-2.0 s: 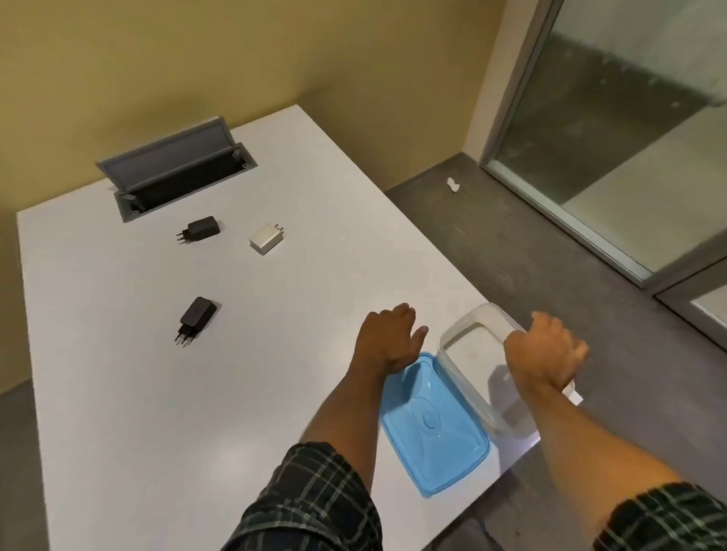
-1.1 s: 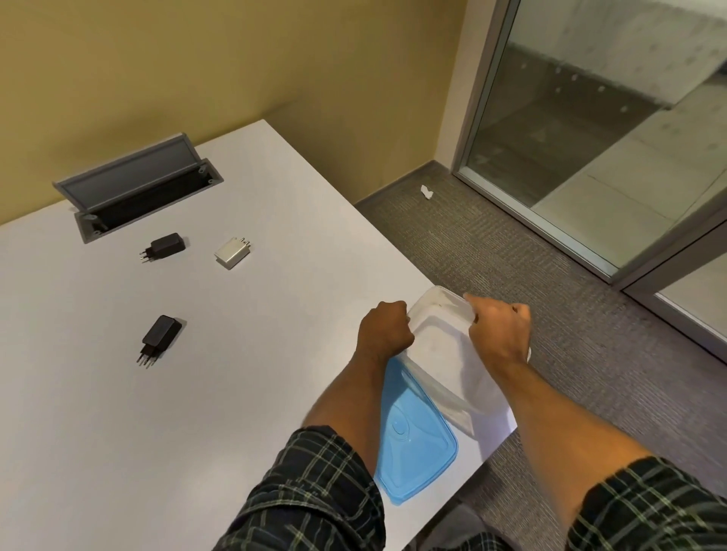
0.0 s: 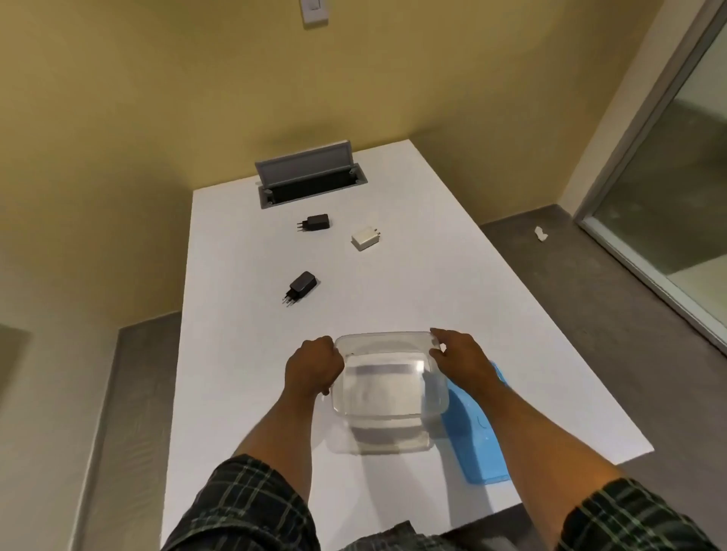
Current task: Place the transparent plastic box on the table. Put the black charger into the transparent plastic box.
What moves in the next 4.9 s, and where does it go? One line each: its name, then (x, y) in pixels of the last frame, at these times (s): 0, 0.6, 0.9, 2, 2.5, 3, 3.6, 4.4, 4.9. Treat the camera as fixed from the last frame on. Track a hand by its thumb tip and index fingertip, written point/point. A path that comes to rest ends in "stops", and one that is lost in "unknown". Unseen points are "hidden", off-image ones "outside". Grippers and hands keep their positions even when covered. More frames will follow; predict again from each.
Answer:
transparent plastic box: (389, 377) (357, 411) (358, 417) (364, 433) stops
black charger: (301, 286) (301, 286) (301, 286) (301, 286) (301, 286) (303, 283) (303, 282) (303, 292) (297, 302)
left hand: (330, 354)/(331, 362) (289, 399)/(298, 402) (289, 404)/(298, 410) (290, 344)/(282, 329) (296, 315)/(284, 295) (305, 296)/(289, 285) (302, 289)/(291, 288) (303, 294)/(296, 295) (289, 316)/(288, 309)
right hand: (435, 349)/(433, 331) (394, 369)/(390, 359) (398, 374)/(394, 368) (362, 324)/(367, 302) (350, 330)/(354, 296) (349, 333)/(355, 298) (347, 333)/(354, 298) (355, 331)/(355, 300) (370, 336)/(370, 328)

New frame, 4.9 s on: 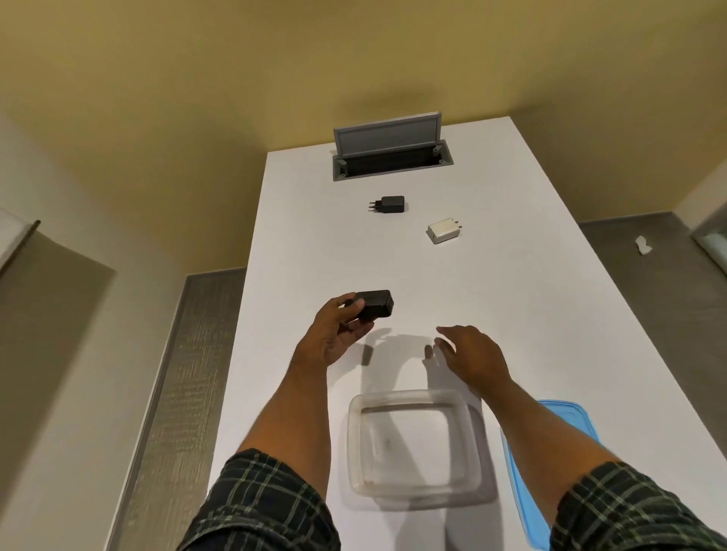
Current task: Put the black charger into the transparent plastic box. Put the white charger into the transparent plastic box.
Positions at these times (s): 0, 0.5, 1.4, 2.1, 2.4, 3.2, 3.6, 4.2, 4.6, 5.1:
black charger: (373, 304) (386, 446) (383, 458) (381, 459) (383, 460) (379, 455) stops
left hand: (365, 319)/(363, 310) (393, 433)/(401, 423) (389, 448)/(393, 429) (376, 443)/(382, 425) (397, 443)/(389, 424) (406, 333)/(393, 326) (419, 312)/(408, 286) (433, 279)/(421, 251) (442, 258)/(430, 230) (442, 254)/(434, 233)
right hand: (444, 353)/(443, 343) (436, 404)/(448, 384) (462, 395)/(454, 392) (464, 394)/(458, 389) (463, 394)/(458, 390) (451, 331)/(458, 325) (449, 329)/(461, 312) (446, 306)/(460, 290) stops

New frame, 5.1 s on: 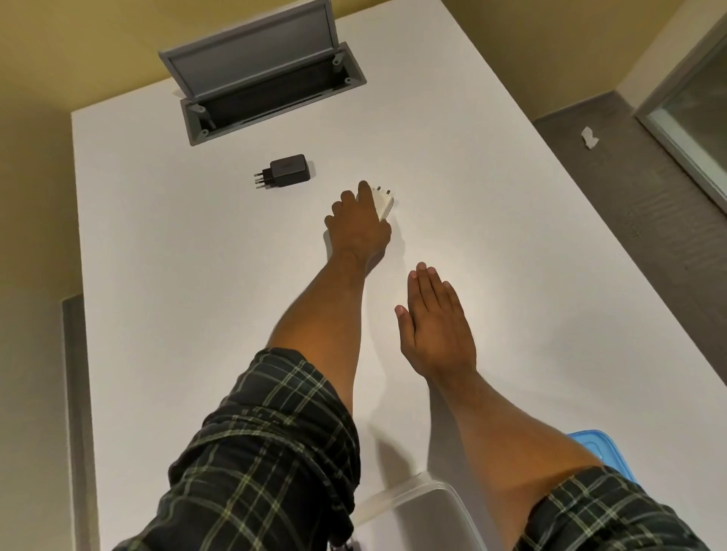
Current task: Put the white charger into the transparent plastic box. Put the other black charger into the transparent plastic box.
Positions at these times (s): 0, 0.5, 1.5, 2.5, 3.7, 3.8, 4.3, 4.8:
white charger: (382, 203) (351, 265) (353, 544) (383, 522) outside outside stops
left hand: (381, 222)/(362, 187) (360, 287)/(343, 261) outside outside/(393, 544) outside outside/(390, 549) (344, 459)/(321, 399) (317, 355)/(286, 302)
right hand: (409, 306)/(421, 273) (408, 309)/(418, 277) (429, 386)/(442, 393) (419, 506)/(415, 490) (424, 502)/(411, 485) (423, 502)/(411, 483) (403, 470)/(433, 482) (383, 360)/(381, 317)

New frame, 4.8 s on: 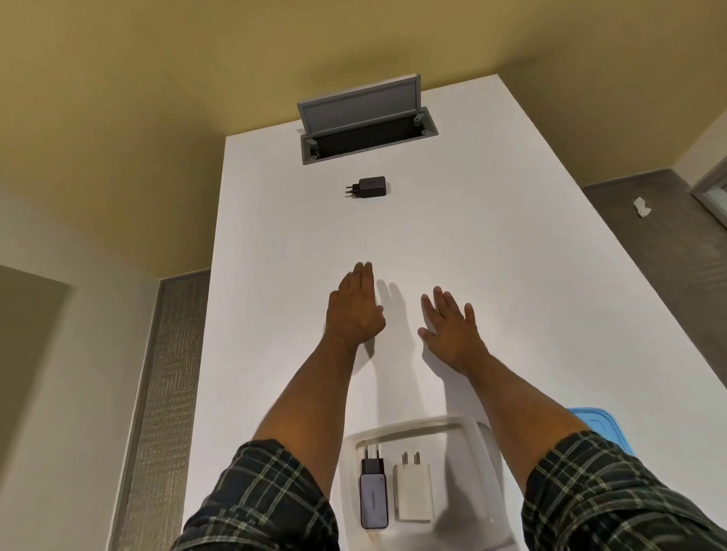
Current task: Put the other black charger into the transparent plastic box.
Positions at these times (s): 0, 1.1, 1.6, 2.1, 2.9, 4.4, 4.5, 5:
black charger: (370, 187) (370, 187) (375, 183) (359, 186) (360, 249) (466, 481) (466, 483) (469, 468)
left hand: (378, 305)/(363, 264) (376, 219)/(367, 181) (383, 198)/(369, 178) (380, 204)/(375, 190) (353, 281)/(364, 264) (441, 513)/(451, 489) (446, 511)/(456, 488) (470, 493)/(466, 466)
right hand: (425, 328)/(428, 296) (414, 267)/(421, 245) (415, 267)/(421, 245) (414, 268)/(421, 246) (418, 271)/(421, 258) (464, 431)/(454, 412) (466, 427)/(453, 411) (466, 423)/(455, 403)

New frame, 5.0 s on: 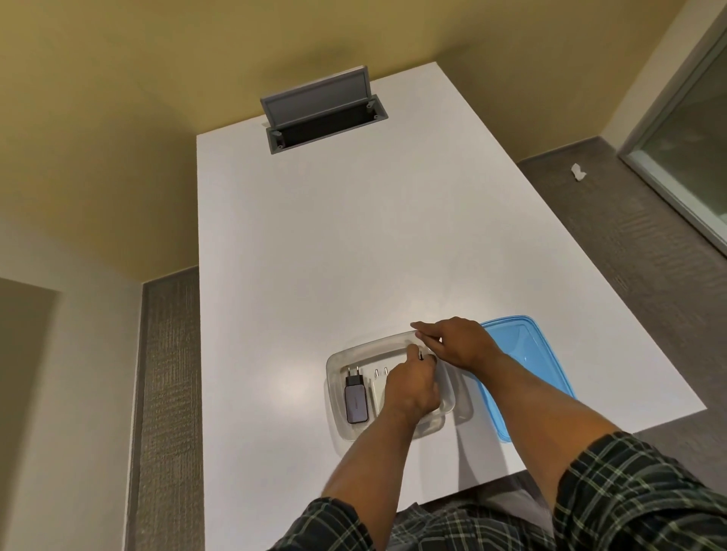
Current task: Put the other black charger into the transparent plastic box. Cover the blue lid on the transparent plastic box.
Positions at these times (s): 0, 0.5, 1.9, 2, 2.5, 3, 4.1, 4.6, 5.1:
blue plastic lid: (523, 366) (523, 366) (509, 374) (509, 375) (504, 367) (455, 282) (381, 361) (389, 368) (392, 375)
black charger: (421, 359) (426, 394) (422, 388) (422, 387) (422, 387) (422, 387) (422, 387) hidden hidden
left hand: (428, 384)/(424, 368) (423, 371)/(413, 362) (477, 354)/(463, 333) (483, 367)/(467, 349) (495, 371)/(474, 343) (411, 239)/(426, 263) (341, 364)/(331, 362) (352, 370)/(325, 386) (353, 384)/(326, 397)
right hand: (420, 333)/(412, 323) (420, 332)/(412, 322) (546, 349)/(545, 342) (555, 359)/(555, 351) (557, 365)/(555, 356) (500, 292)/(495, 277) (417, 340)/(424, 330) (419, 336)/(424, 333) (422, 344)/(427, 343)

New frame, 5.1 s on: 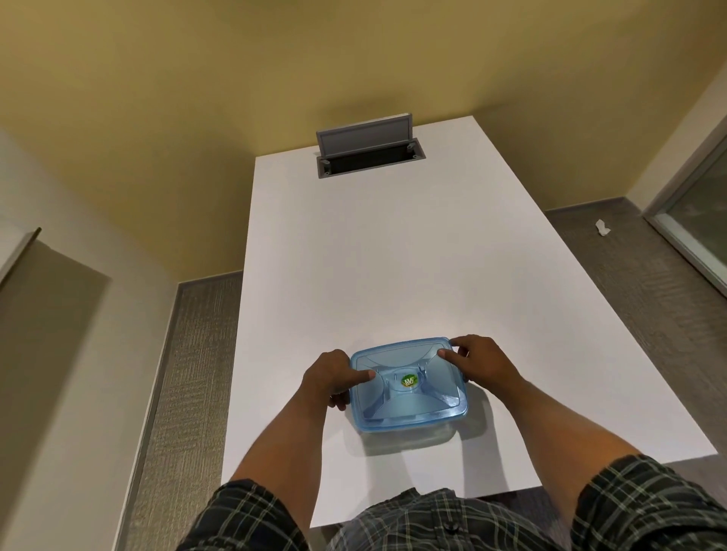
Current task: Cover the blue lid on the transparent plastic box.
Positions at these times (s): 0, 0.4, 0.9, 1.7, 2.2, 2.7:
left hand: (375, 377)/(349, 388) (378, 378)/(360, 370) (373, 423)/(364, 341) (371, 427)/(362, 337) stops
right hand: (441, 350)/(445, 352) (444, 354)/(443, 337) (442, 353)/(439, 336) (461, 416)/(437, 335) (460, 413)/(437, 339) (453, 415)/(437, 330)

